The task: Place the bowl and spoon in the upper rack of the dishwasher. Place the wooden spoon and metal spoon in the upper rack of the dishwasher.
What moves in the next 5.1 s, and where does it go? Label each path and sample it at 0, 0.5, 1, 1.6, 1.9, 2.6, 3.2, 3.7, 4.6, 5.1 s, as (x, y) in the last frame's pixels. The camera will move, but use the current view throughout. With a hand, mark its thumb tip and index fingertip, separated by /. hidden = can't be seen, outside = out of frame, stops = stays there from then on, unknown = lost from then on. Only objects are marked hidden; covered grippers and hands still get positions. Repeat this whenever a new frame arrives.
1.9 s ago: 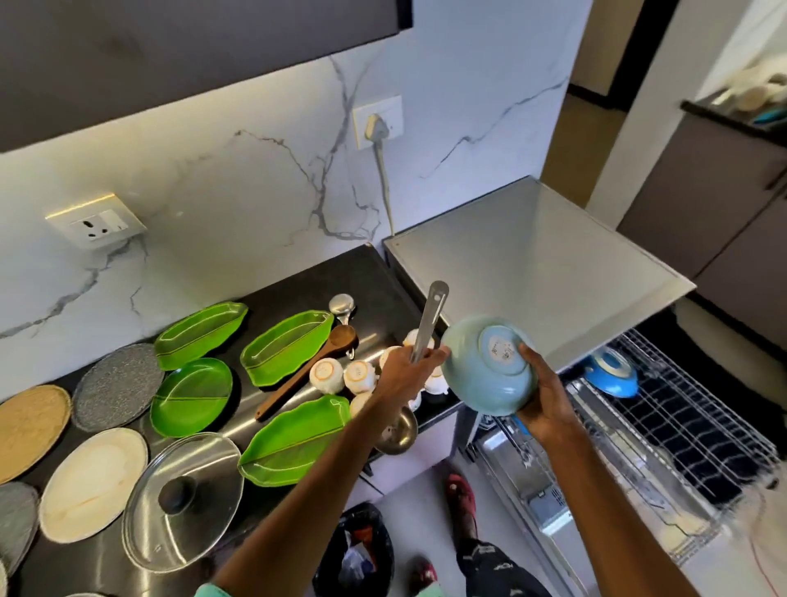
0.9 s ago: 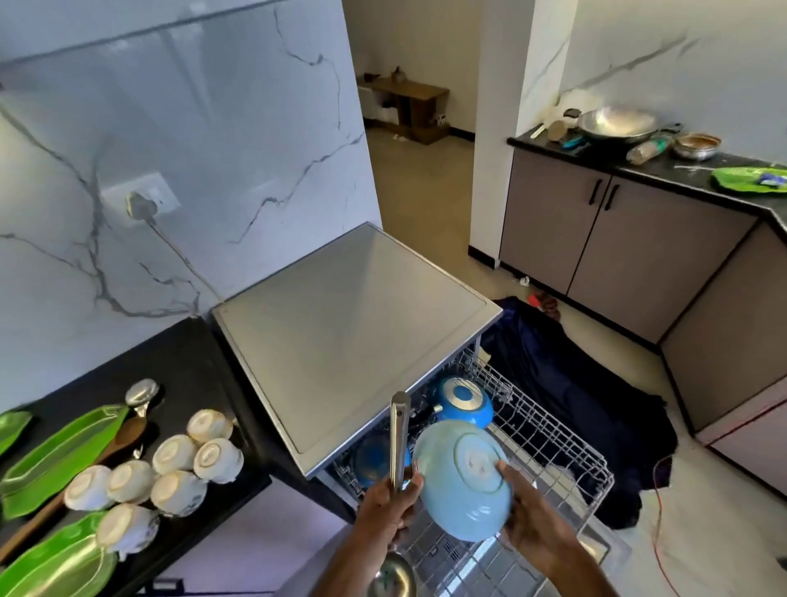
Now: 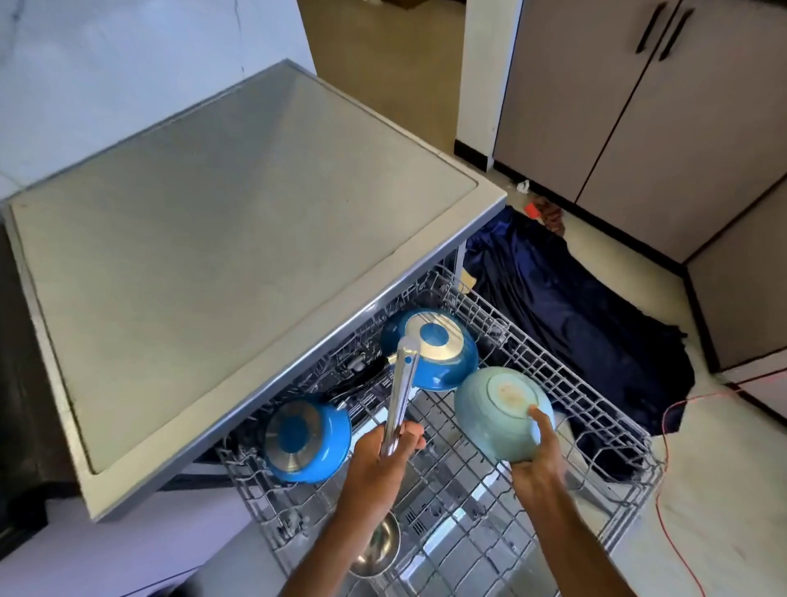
long-handled steel ladle: (390, 448) (394, 462) (410, 457) (431, 433) (470, 459) (447, 438) (420, 440) (396, 435) stops
left hand: (416, 426)/(417, 439) (402, 445)/(417, 449) (418, 484)/(402, 427) (427, 494)/(410, 483) (392, 451)/(378, 435) (403, 416)/(384, 394) (388, 437)/(385, 418) (381, 461)/(381, 436) outside outside
right hand: (527, 408)/(530, 416) (520, 436)/(528, 439) (419, 429)/(415, 444) (444, 401)/(439, 401) (507, 462)/(499, 453) (477, 449)/(469, 444) (447, 458)/(439, 451) (444, 464)/(432, 460) outside outside

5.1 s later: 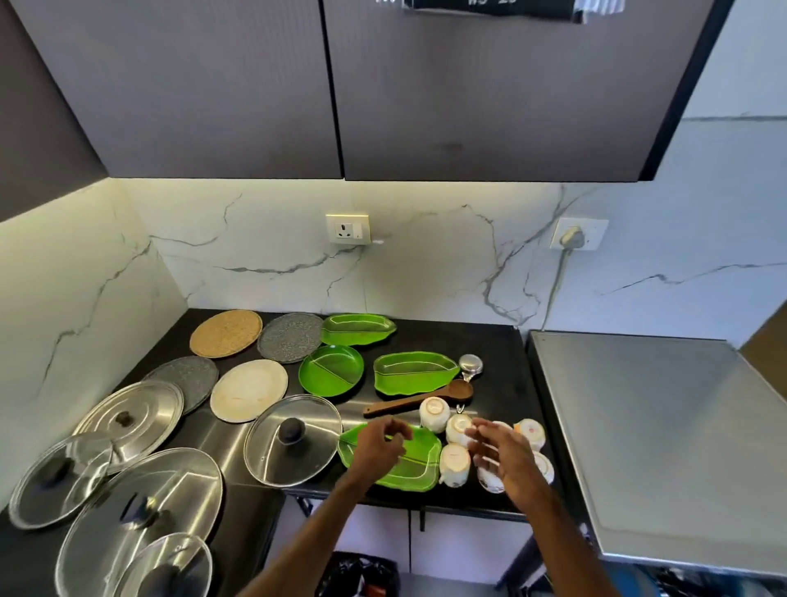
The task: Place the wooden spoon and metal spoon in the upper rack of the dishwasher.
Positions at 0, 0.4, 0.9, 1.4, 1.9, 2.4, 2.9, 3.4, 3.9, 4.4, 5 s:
wooden spoon: (419, 399) (419, 399) (425, 393) (418, 378) (397, 368) (393, 369) (398, 371) (408, 360) (443, 396) (553, 569) outside
short steel serving spoon: (469, 373) (469, 373) (469, 373) (469, 373) (468, 373) (467, 369) (469, 368) (485, 350) (516, 392) (673, 563) outside
left hand: (395, 441)/(408, 441) (388, 405)/(392, 403) (393, 407)/(394, 399) (407, 393)/(403, 382) (400, 368)/(392, 374) (398, 370)/(392, 379) (402, 374)/(398, 382) (417, 358)/(409, 373) (464, 391)/(446, 410) (587, 588)/(579, 590) outside
right hand: (481, 432)/(471, 426) (476, 381)/(473, 380) (465, 386)/(471, 389) (462, 363)/(462, 368) (461, 381)/(470, 384) (460, 376)/(472, 373) (467, 367)/(476, 375) (485, 350)/(478, 355) (512, 404)/(508, 397) (656, 579)/(664, 561) outside

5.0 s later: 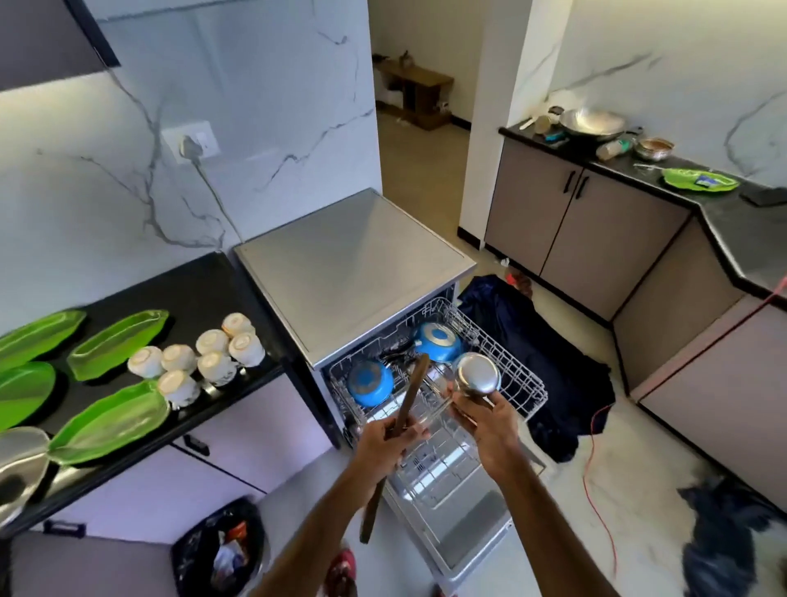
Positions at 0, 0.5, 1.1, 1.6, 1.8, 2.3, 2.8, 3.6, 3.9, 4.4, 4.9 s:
wooden spoon: (395, 437) (404, 398) (424, 390) (443, 399) (446, 408) (441, 402) stops
short steel serving spoon: (469, 383) (482, 381) (494, 382) (489, 386) (488, 393) (482, 397) (463, 399) (459, 404) stops
left hand: (422, 432)/(418, 433) (417, 394)/(418, 403) (432, 391)/(432, 386) (438, 405)/(451, 397) (440, 412)/(453, 408) (439, 385)/(444, 384) (444, 382)/(447, 384) (441, 384)/(443, 387) (435, 383)/(438, 385) (436, 387)/(436, 388) (442, 394)/(443, 388)
right hand: (457, 404)/(459, 387) (475, 388)/(478, 377) (486, 379)/(493, 382) (487, 378)/(489, 390) (490, 385)/(488, 396) (476, 396)/(475, 400) (455, 396)/(456, 399) (453, 401)/(448, 408) (448, 402)/(451, 412) (450, 410)/(446, 418) (463, 410)/(464, 416)

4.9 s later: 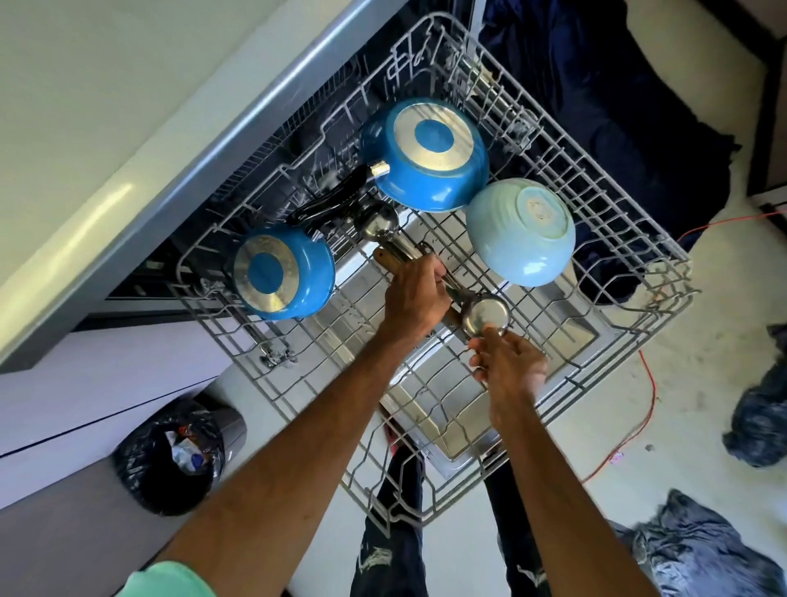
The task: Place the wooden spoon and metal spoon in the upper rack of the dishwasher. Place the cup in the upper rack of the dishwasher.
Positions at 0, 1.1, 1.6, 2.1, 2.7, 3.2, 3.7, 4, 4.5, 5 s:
white cup with dark marking: outside outside outside outside outside outside outside outside outside (241, 498)
left hand: (442, 286)/(442, 271) (375, 346)/(380, 333) (288, 551)/(315, 533) outside outside outside outside outside outside outside
right hand: (486, 326)/(487, 331) (426, 375)/(422, 367) (337, 594)/(325, 577) outside outside outside outside outside outside outside

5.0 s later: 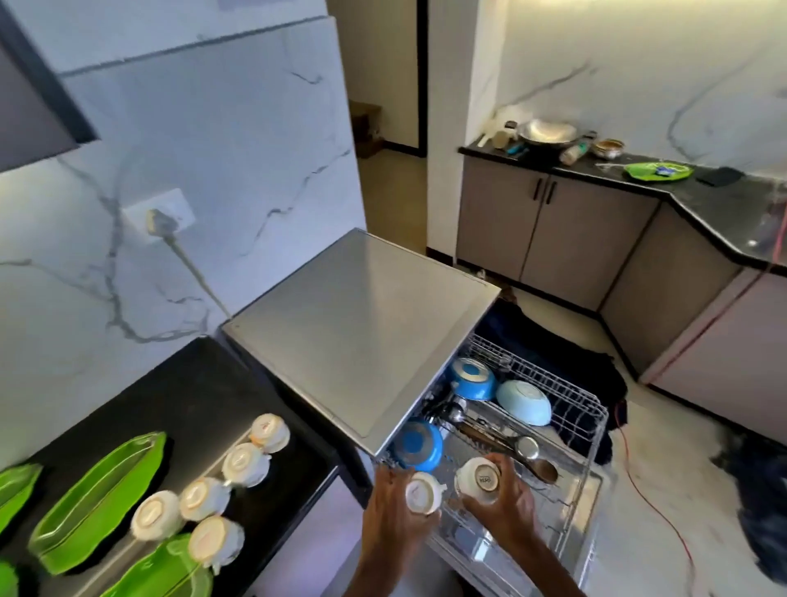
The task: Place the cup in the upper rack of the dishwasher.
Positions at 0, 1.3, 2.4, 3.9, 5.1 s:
white patterned cup: (422, 495) (460, 463) stops
white cup: (245, 464) (245, 464) (245, 464) (254, 455) (518, 481)
white cup with orange stains: (269, 433) (269, 433) (269, 433) (273, 421) (571, 488)
left hand: (444, 521)/(421, 482) (468, 487)/(452, 456) (451, 485)/(442, 457) (260, 462)/(244, 442) (524, 512)/(512, 462)
right hand: (458, 505)/(484, 468) (480, 491)/(490, 462) (472, 495)/(484, 457) (267, 437)/(258, 411) (567, 512)/(570, 473)

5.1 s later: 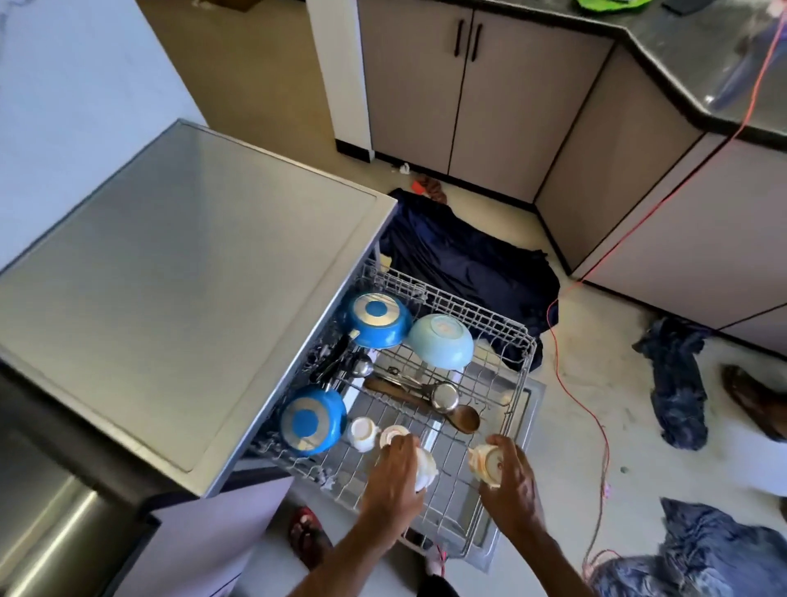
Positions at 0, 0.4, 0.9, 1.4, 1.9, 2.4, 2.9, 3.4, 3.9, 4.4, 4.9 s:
white cup: (422, 468) (435, 458) hidden hidden hidden hidden (421, 462) stops
white cup with orange stains: (487, 463) (475, 463) (459, 480) (453, 474) (452, 469) (446, 474) (458, 459) (458, 459) (454, 461) stops
left hand: (429, 507)/(416, 445) (421, 485)/(423, 444) (425, 488)/(428, 448) (422, 486)/(426, 447) (421, 490)/(427, 451) (421, 480)/(426, 438) (397, 496)/(394, 449) (335, 531)/(332, 479) (408, 521)/(404, 473) (407, 505)/(414, 482) (415, 498)/(417, 470)
right hand: (482, 493)/(486, 447) (473, 484)/(477, 445) (455, 505)/(460, 468) (446, 490)/(459, 461) (446, 482)/(460, 454) (436, 498)/(452, 457) (410, 504)/(424, 449) (364, 500)/(367, 462) (442, 447)/(470, 450) (452, 472)/(468, 457) (444, 468)/(463, 438)

